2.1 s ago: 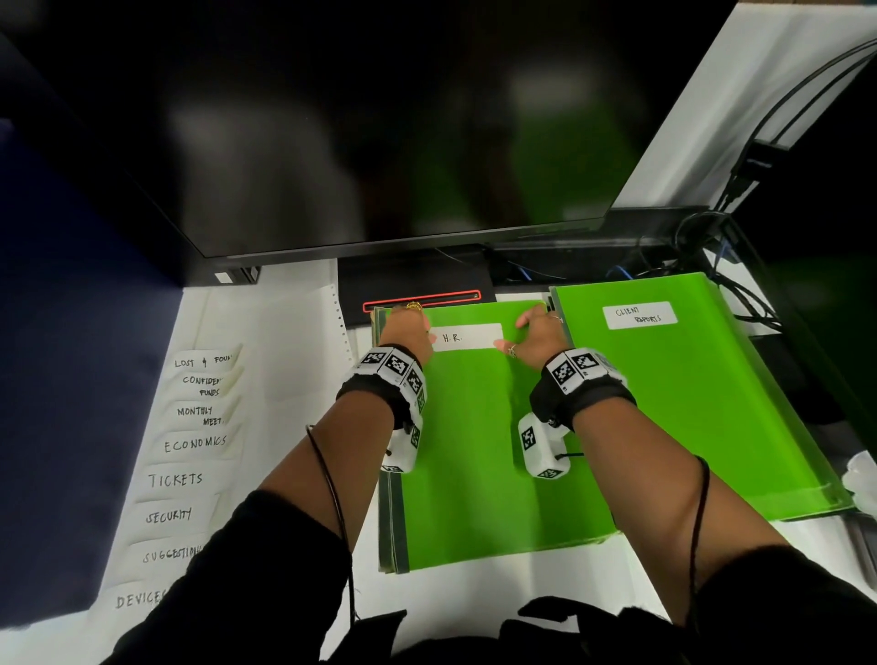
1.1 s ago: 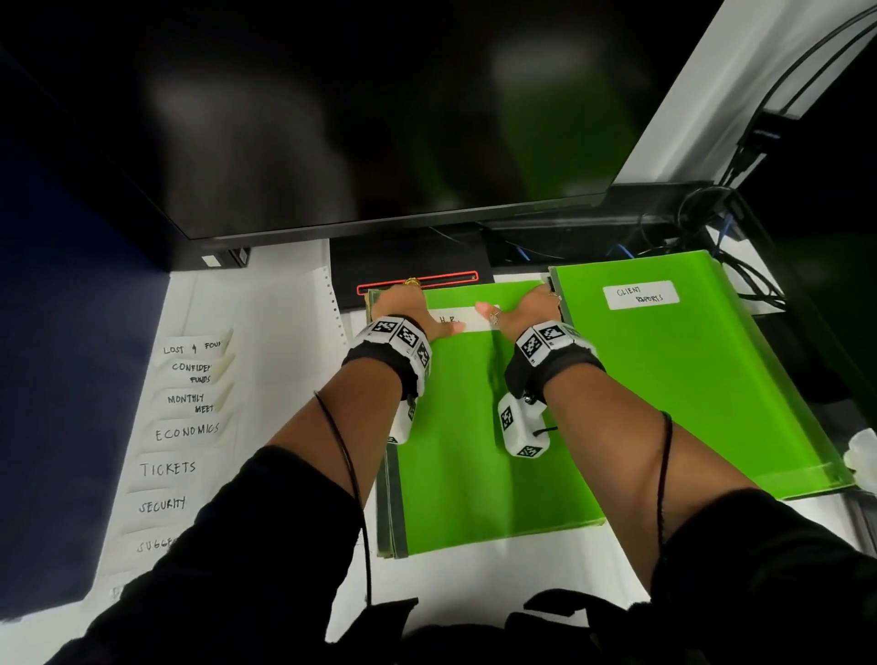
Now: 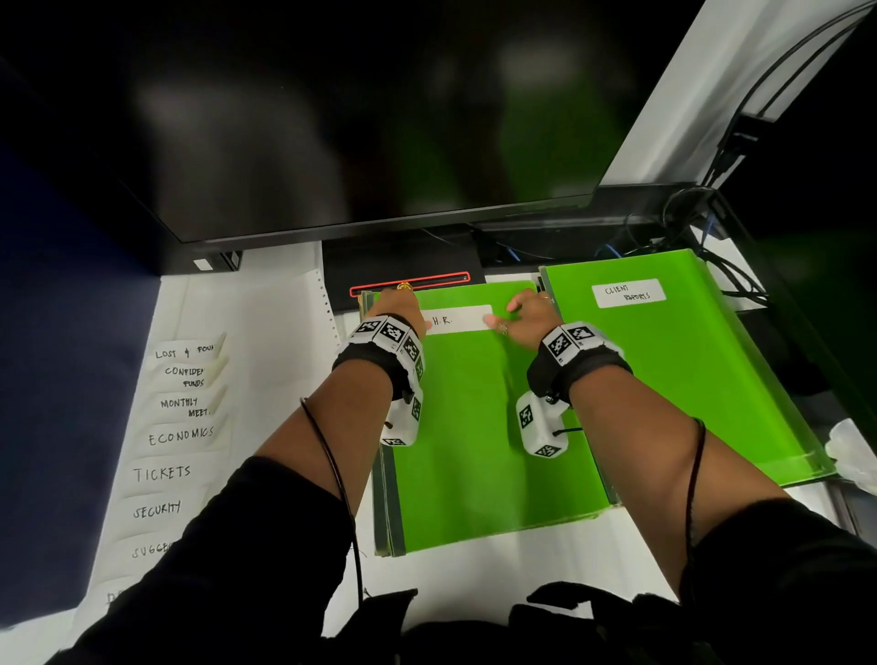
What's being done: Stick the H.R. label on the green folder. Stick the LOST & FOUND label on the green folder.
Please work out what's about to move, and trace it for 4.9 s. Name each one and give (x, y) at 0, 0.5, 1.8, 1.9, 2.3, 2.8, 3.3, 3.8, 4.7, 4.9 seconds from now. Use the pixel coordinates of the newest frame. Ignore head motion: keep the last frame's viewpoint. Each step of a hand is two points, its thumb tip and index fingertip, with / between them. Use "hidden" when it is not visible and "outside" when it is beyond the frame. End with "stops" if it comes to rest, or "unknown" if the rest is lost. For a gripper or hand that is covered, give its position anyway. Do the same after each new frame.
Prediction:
green folder labelled H.R.: (476, 409) (476, 409) (476, 376) (508, 371) (571, 366) (636, 362) (666, 367) stops
left hand: (431, 319)/(405, 302) (431, 321)/(404, 303) (411, 317)/(376, 278) (442, 331)/(407, 293) (417, 439)/(430, 335) (418, 440)/(432, 336) (417, 440)/(432, 336) (427, 427)/(424, 328) (215, 386)/(205, 366) (217, 389)/(223, 377)
right hand: (484, 319)/(509, 312) (488, 313)/(517, 305) (483, 354)/(534, 283) (519, 349)/(562, 285) (509, 384)/(540, 327) (571, 381)/(601, 322) (551, 367)/(571, 324) (498, 346)/(509, 303) (229, 340)/(210, 332) (216, 348)/(214, 347)

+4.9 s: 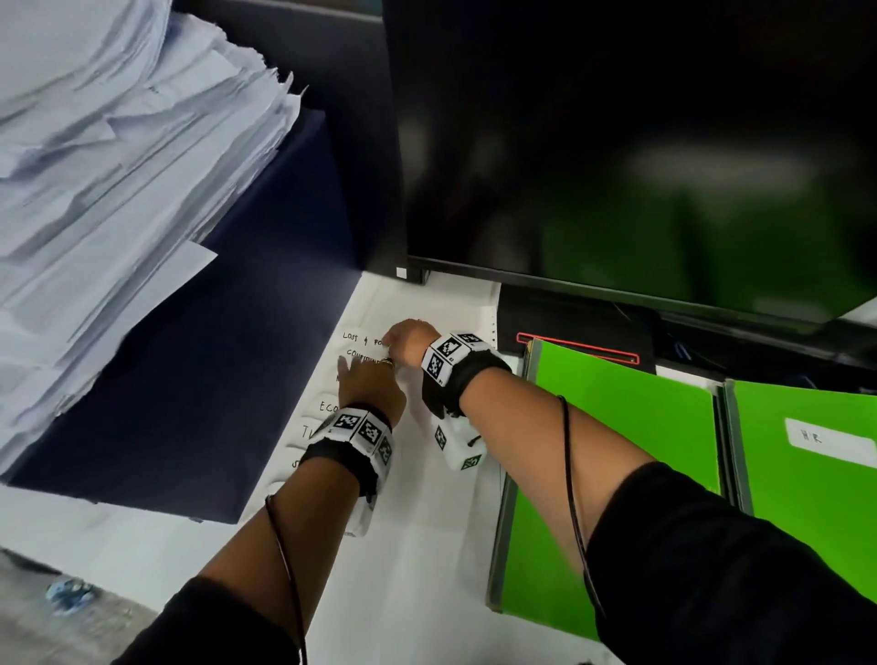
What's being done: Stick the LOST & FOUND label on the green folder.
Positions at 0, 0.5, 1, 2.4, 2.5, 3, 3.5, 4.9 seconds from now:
white LOST & FOUND label: (367, 339) (392, 333) (507, 320) (611, 403) stops
left hand: (383, 382)/(386, 372) (392, 371)/(387, 363) (460, 310)/(455, 320) (589, 392)/(569, 370) (586, 392)/(567, 363) (611, 395)/(562, 376) (576, 375)/(556, 363) (602, 391)/(555, 357)
right hand: (392, 346)/(386, 344) (428, 329)/(418, 324) (535, 332)/(548, 309) (642, 404)/(668, 394) (640, 404)/(673, 394) (635, 396)/(686, 396) (640, 425)/(672, 403) (644, 422)/(675, 404)

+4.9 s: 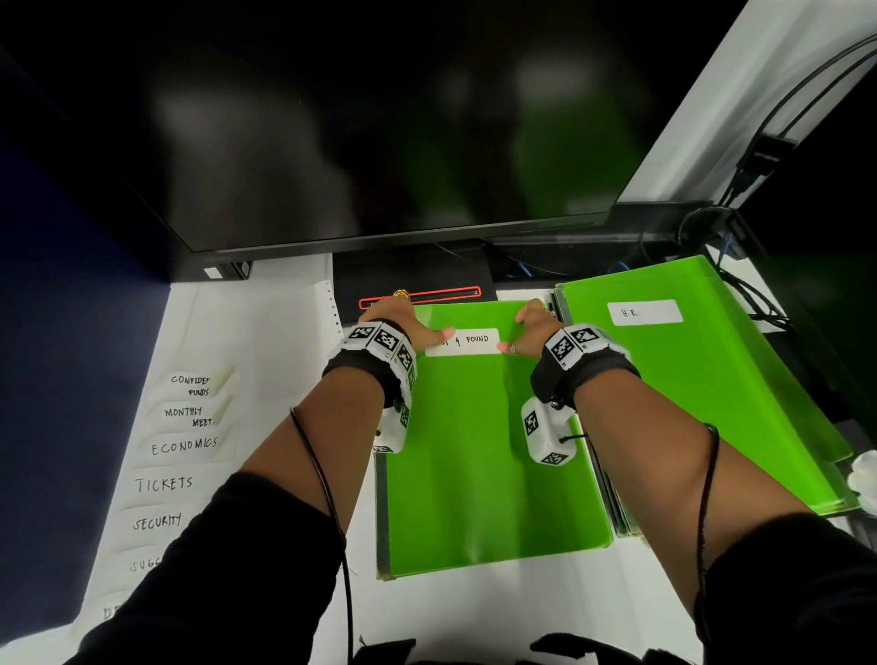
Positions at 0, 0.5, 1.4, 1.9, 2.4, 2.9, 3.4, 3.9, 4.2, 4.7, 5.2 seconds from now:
green folder: (484, 431) (484, 431) (484, 431) (484, 431) (471, 425) (493, 414) (570, 410) (663, 398) (675, 396) (693, 398) (683, 389)
white LOST & FOUND label: (462, 341) (462, 341) (462, 341) (462, 341) (449, 337) (476, 308) (549, 326) (622, 318) (631, 316) (649, 312) (649, 312)
left hand: (448, 333)/(403, 313) (424, 329)/(398, 313) (428, 359)/(402, 323) (426, 356)/(398, 320) (409, 350)/(354, 313) (407, 307)/(391, 294) (423, 448)/(436, 340) (423, 448)/(437, 341) (424, 449)/(430, 343) (429, 448)/(425, 344) (211, 403)/(201, 363)
right hand: (499, 348)/(523, 321) (498, 349)/(520, 325) (476, 331)/(533, 300) (497, 352)/(519, 321) (493, 352)/(539, 326) (496, 335)/(559, 286) (494, 389)/(531, 327) (574, 375)/(581, 328) (539, 362)/(548, 324) (556, 365)/(566, 324) (331, 352)/(319, 338)

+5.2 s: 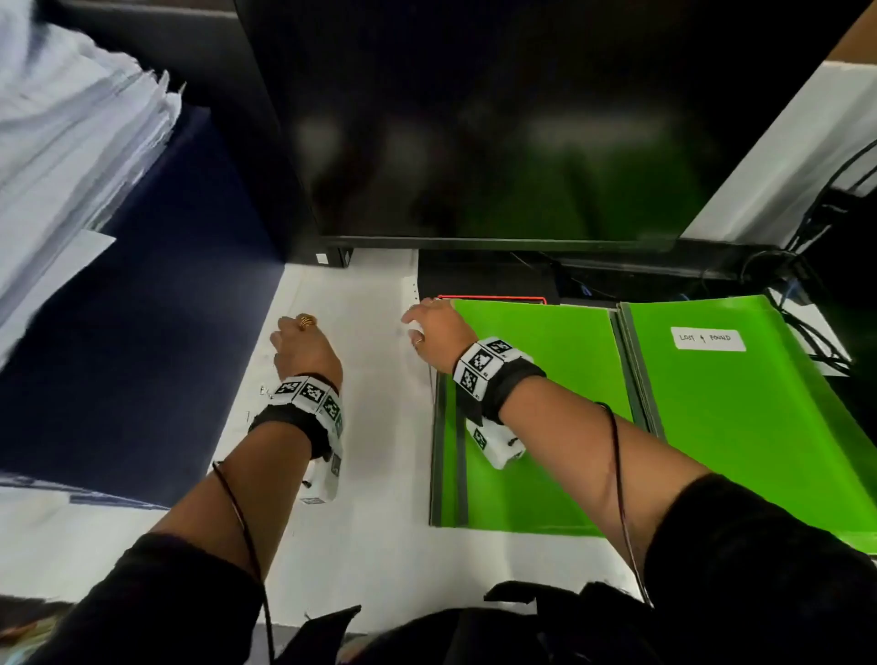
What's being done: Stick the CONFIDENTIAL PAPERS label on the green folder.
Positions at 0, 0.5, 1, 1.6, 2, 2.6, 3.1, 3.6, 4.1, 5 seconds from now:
white CONFIDENTIAL label: (298, 344) (298, 344) (299, 344) (400, 296) (496, 315) (530, 337) (527, 339) stops
left hand: (314, 358)/(310, 326) (307, 370)/(312, 362) (304, 373)/(315, 371) (383, 300)/(351, 287) (467, 308)/(465, 309) (502, 327)/(489, 314) (503, 332)/(484, 319) (527, 337)/(478, 310) (495, 329)/(474, 309) (501, 333)/(477, 311)
right hand: (416, 331)/(406, 319) (338, 331)/(345, 330) (325, 337)/(336, 343) (419, 295)/(430, 306) (523, 320)/(531, 329) (560, 336)/(564, 340) (561, 342)/(579, 326) (545, 327)/(602, 321) (550, 346)/(592, 329) (565, 339)/(580, 332)

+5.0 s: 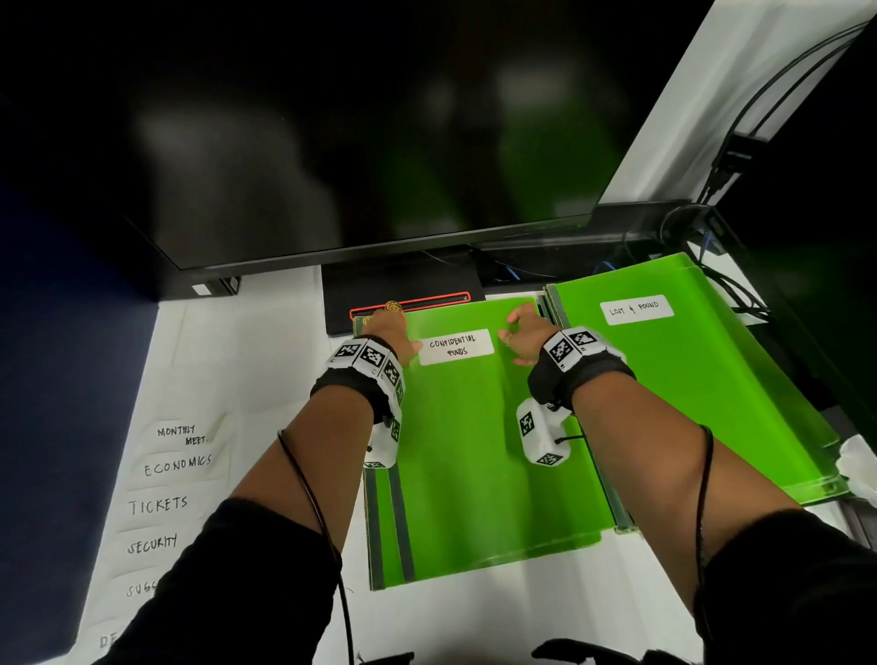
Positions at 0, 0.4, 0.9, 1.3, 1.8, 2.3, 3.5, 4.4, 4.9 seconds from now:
green folder: (480, 429) (480, 429) (480, 429) (480, 429) (480, 429) (480, 429) (462, 431) (518, 403) (616, 388)
white CONFIDENTIAL label: (455, 347) (455, 347) (455, 347) (455, 347) (455, 347) (455, 347) (431, 339) (497, 320) (563, 308)
left hand: (425, 341)/(396, 319) (442, 339)/(397, 322) (426, 331)/(397, 319) (420, 351)/(401, 327) (422, 353)/(399, 325) (425, 357)/(401, 327) (390, 351)/(357, 325) (429, 431)/(428, 342) (410, 454)/(421, 341)
right hand: (495, 335)/(510, 323) (478, 327)/(519, 314) (485, 345)/(514, 323) (461, 350)/(512, 319) (484, 328)/(511, 322) (485, 326)/(511, 319) (468, 374)/(527, 344) (457, 386)/(492, 337) (539, 382)/(555, 322)

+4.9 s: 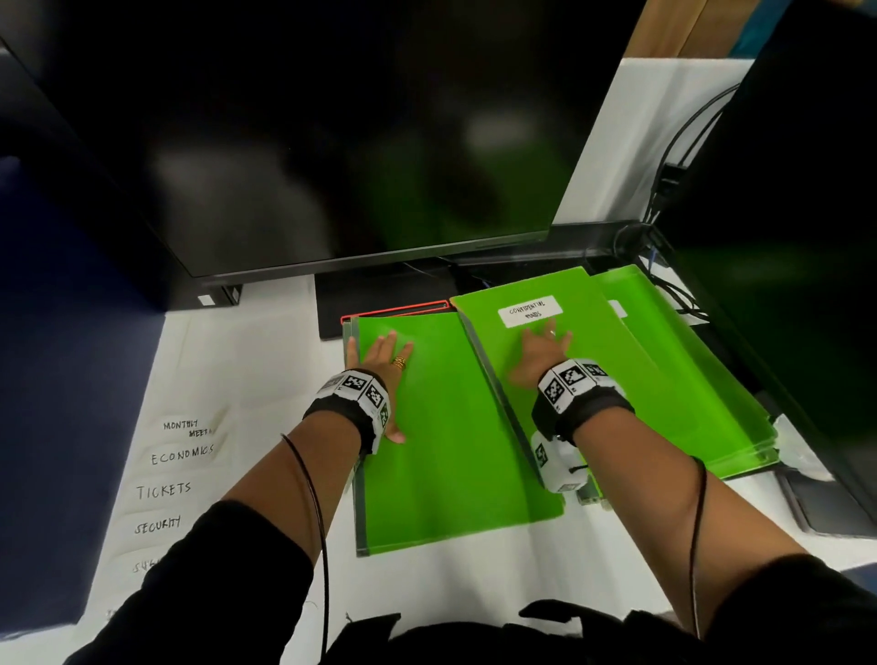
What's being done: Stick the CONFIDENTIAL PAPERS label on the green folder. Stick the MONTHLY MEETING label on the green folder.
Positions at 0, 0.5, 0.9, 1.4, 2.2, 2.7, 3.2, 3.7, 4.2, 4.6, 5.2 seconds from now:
green folder: (575, 377) (622, 384) (627, 382) (630, 373) stops
white CONFIDENTIAL label: (529, 311) (574, 317) (580, 314) stops
white MONTHLY MEETING label: (186, 429) (186, 429) (186, 429) (186, 429) (187, 427) (238, 373) (373, 333) (428, 348) stops
left hand: (396, 443)/(405, 342) (396, 445)/(404, 343) (397, 444)/(405, 342) (271, 386)/(280, 361) (213, 439)/(173, 428) (211, 409)/(189, 381) (333, 329)/(343, 325) (396, 338)/(382, 334) (397, 340)/(383, 339) (382, 347)/(369, 320) (407, 334)/(364, 314)
right hand: (511, 376)/(523, 324) (527, 367)/(545, 334) (539, 370)/(549, 334) (360, 361)/(353, 337) (218, 413)/(238, 412) (271, 357)/(276, 362) (403, 330)/(407, 333) (453, 343)/(461, 354) (452, 342)/(460, 356) (461, 343)/(490, 327) (449, 335)/(500, 319)

